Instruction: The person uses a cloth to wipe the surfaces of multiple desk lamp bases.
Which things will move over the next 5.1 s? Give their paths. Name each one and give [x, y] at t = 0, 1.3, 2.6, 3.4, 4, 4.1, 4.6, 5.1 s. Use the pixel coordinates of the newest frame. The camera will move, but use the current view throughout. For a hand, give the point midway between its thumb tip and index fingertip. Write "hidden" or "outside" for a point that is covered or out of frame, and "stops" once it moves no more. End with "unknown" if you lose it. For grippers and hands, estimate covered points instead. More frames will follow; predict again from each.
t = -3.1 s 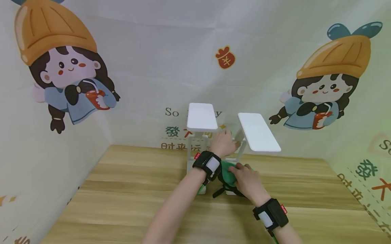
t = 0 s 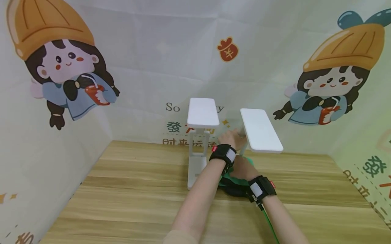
green cloth with black trim: [237, 178] [242, 187] [236, 176] [235, 178] [234, 180] [234, 179] [235, 181] [245, 190]

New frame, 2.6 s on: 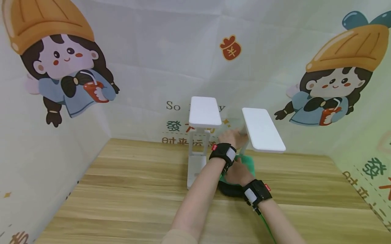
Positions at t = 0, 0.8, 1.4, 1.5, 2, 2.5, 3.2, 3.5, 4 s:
green cloth with black trim: [236, 176] [235, 178] [234, 180] [234, 179] [235, 181] [245, 191] [247, 191] [241, 189] [237, 178]

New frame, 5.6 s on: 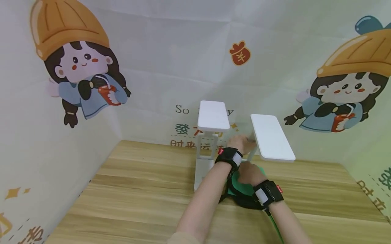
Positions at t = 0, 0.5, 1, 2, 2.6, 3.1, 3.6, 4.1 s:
green cloth with black trim: [246, 186] [249, 185] [251, 185] [254, 193] [253, 198] [253, 196] [247, 192] [244, 192]

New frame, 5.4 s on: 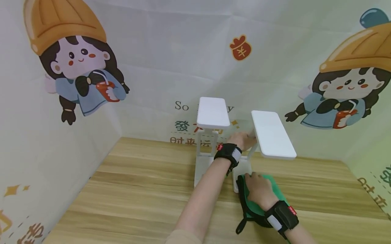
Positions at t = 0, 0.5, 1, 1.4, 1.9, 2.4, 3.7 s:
green cloth with black trim: [261, 198] [260, 197] [254, 191] [250, 187] [250, 183] [249, 180] [253, 192]
right hand: [239, 182] [235, 180] [234, 177] [233, 174] [234, 173] [230, 167] [237, 173]

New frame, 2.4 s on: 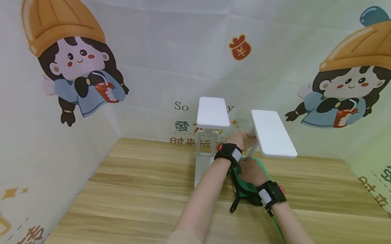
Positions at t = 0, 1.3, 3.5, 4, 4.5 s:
green cloth with black trim: [249, 180] [253, 192] hidden [248, 189] [265, 199]
right hand: [231, 167] [237, 173] unknown

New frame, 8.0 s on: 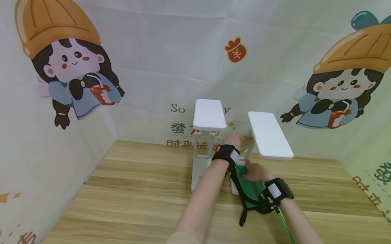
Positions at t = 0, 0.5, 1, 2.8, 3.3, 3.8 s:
green cloth with black trim: [252, 188] [251, 185] [251, 190] hidden [242, 184] [244, 190]

